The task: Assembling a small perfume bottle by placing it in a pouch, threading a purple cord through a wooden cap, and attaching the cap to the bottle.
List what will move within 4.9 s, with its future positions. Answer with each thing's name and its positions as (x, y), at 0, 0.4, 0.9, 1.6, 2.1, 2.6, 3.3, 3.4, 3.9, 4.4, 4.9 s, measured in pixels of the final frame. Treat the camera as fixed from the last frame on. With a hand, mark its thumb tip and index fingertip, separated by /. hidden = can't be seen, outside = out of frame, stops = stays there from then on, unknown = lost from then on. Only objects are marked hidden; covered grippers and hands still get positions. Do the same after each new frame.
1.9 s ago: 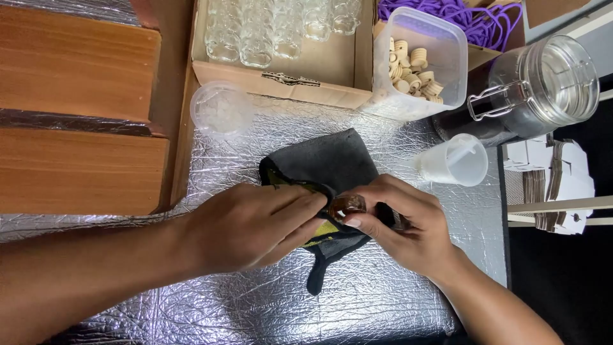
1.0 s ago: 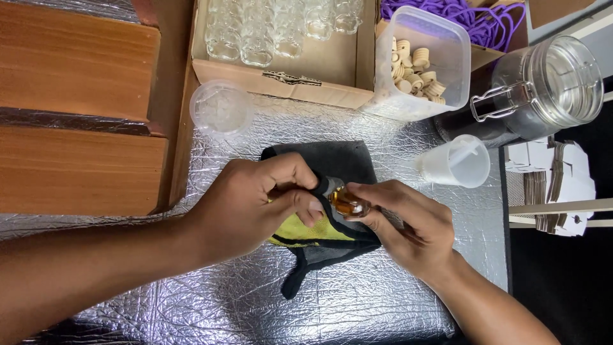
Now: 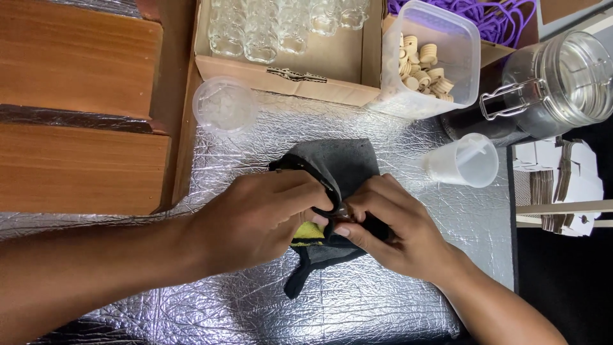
small glass bottle of amber perfume: (345, 213) (341, 214) (367, 195) (371, 197) (380, 177) (360, 199) (356, 204) (354, 205) (351, 201) (353, 203) (354, 193)
dark gray and yellow cloth: (324, 201) (323, 202) (330, 204) (333, 207) (352, 208) (350, 208) (347, 209) (347, 210) (348, 209) (347, 207) (343, 207)
left hand: (310, 209)/(326, 214) (310, 203)/(310, 206) (348, 259)/(297, 240) (316, 183)/(317, 156) (320, 190)/(324, 165) (327, 202)/(331, 199) (329, 213)/(336, 207) (329, 213)/(329, 204) (328, 201)/(327, 203) (327, 200)/(322, 202) (324, 189)/(328, 186)
right hand: (338, 232)/(352, 221) (339, 227)/(345, 213) (368, 204)/(375, 206) (375, 214)/(367, 193) (384, 193)/(382, 177) (362, 216)/(365, 185) (350, 224)/(358, 199) (351, 226)/(358, 197) (345, 216)/(352, 207) (355, 223)/(357, 210) (352, 215)/(349, 177)

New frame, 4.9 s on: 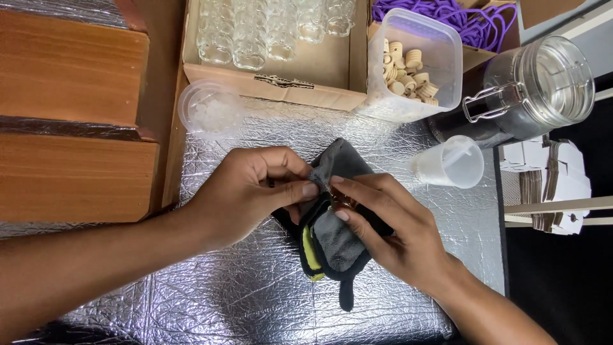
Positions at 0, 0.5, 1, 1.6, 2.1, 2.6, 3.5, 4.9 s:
small glass bottle of amber perfume: (343, 197) (343, 206) (357, 200) (333, 202) (335, 207) (334, 207) (335, 201) (335, 209)
left hand: (314, 194)/(318, 192) (314, 193)/(324, 191) (319, 198)/(330, 192) (320, 217)/(336, 195) (325, 196)/(332, 191) (333, 219)/(323, 222) (327, 221)/(340, 190) (332, 232)/(338, 201)
right hand: (341, 220)/(338, 182) (337, 229)/(335, 184) (339, 227)/(376, 176) (327, 227)/(339, 183) (324, 225)/(336, 179) (323, 234)/(343, 190) (325, 223)/(346, 185) (322, 241)/(338, 195)

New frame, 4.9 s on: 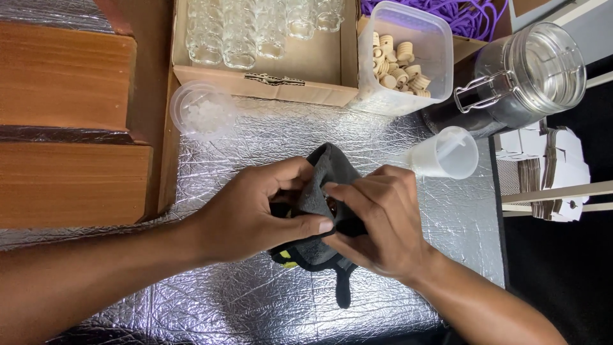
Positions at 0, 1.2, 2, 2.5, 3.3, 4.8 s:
small glass bottle of amber perfume: (331, 205) (333, 198) (334, 210) (342, 220) (331, 206) (330, 194)
left hand: (328, 228)/(334, 196) (322, 210)/(335, 192) (320, 229)/(337, 205) (319, 224)/(332, 203) (328, 213)/(337, 198) (326, 199)/(330, 194)
right hand: (319, 237)/(334, 190) (323, 216)/(345, 180) (328, 236)/(347, 187) (329, 246)/(355, 188) (324, 224)/(329, 183) (323, 215)/(332, 171)

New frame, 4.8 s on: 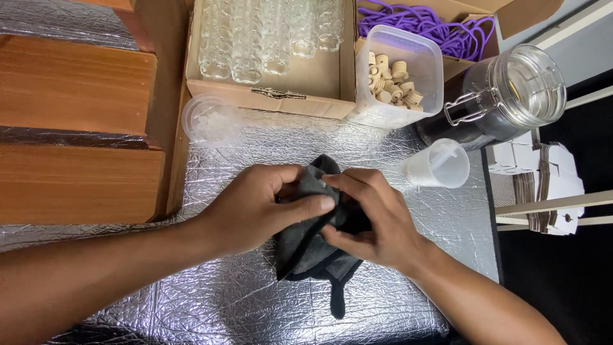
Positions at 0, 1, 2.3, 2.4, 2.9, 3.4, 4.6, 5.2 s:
small glass bottle of amber perfume: (329, 199) (328, 200) (328, 212) (327, 211) (334, 206) stops
left hand: (324, 203)/(329, 199) (330, 205)/(328, 200) (328, 200)/(326, 204) (323, 198)/(329, 200) (313, 216)/(332, 198) (319, 210)/(324, 208) (325, 219)/(327, 206) (329, 219)/(329, 203)
right hand: (322, 219)/(330, 178) (323, 218)/(331, 178) (320, 230)/(334, 183) (317, 229)/(333, 183) (330, 225)/(347, 181) (327, 231)/(348, 186) (329, 230)/(351, 190) (328, 229)/(351, 191)

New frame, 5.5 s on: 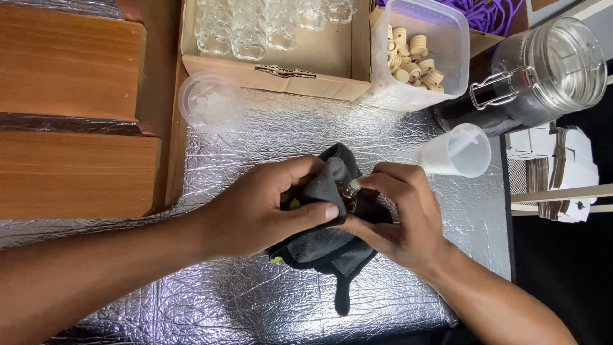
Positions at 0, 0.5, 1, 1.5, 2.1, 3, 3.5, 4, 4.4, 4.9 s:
small glass bottle of amber perfume: (347, 196) (347, 198) (346, 202) (353, 212) (344, 189) (345, 199) (344, 207) (345, 201) (345, 195) (344, 190)
left hand: (333, 212)/(339, 197) (333, 207)/(337, 201) (330, 193)/(345, 192) (334, 230)/(347, 194) (341, 222)/(335, 190) (335, 227)/(327, 193) (333, 235)/(324, 199) (339, 229)/(330, 196) (340, 210)/(322, 178) (338, 210)/(320, 175)
right hand: (339, 224)/(367, 180) (330, 227)/(363, 179) (328, 224)/(366, 178) (338, 243)/(383, 188) (339, 226)/(355, 174) (342, 224)/(367, 178) (341, 227)/(365, 190) (337, 227)/(365, 183) (335, 224)/(356, 184) (337, 225)/(358, 181)

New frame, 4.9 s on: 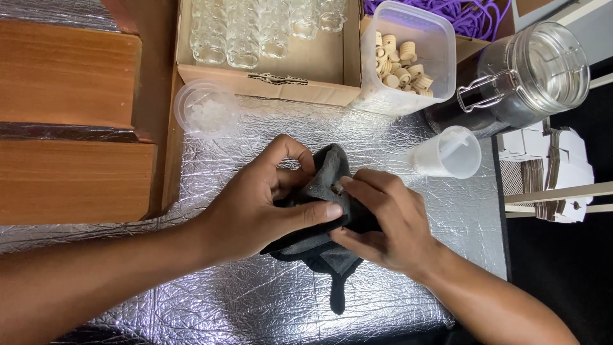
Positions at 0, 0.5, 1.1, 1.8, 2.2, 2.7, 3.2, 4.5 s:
small glass bottle of amber perfume: (338, 193) (340, 195) (339, 194) (338, 193) (339, 195) (333, 196) (335, 213) (335, 205)
left hand: (331, 212)/(314, 178) (335, 224)/(318, 182) (331, 215)/(315, 185) (329, 214)/(320, 174) (332, 216)/(318, 173) (325, 215)/(325, 173) (321, 208)/(328, 176) (334, 230)/(329, 182)
right hand: (332, 227)/(351, 183) (332, 235)/(351, 183) (330, 234)/(344, 189) (337, 218)/(351, 177) (340, 223)/(353, 179) (336, 219)/(348, 193) (332, 226)/(352, 200) (325, 237)/(344, 192)

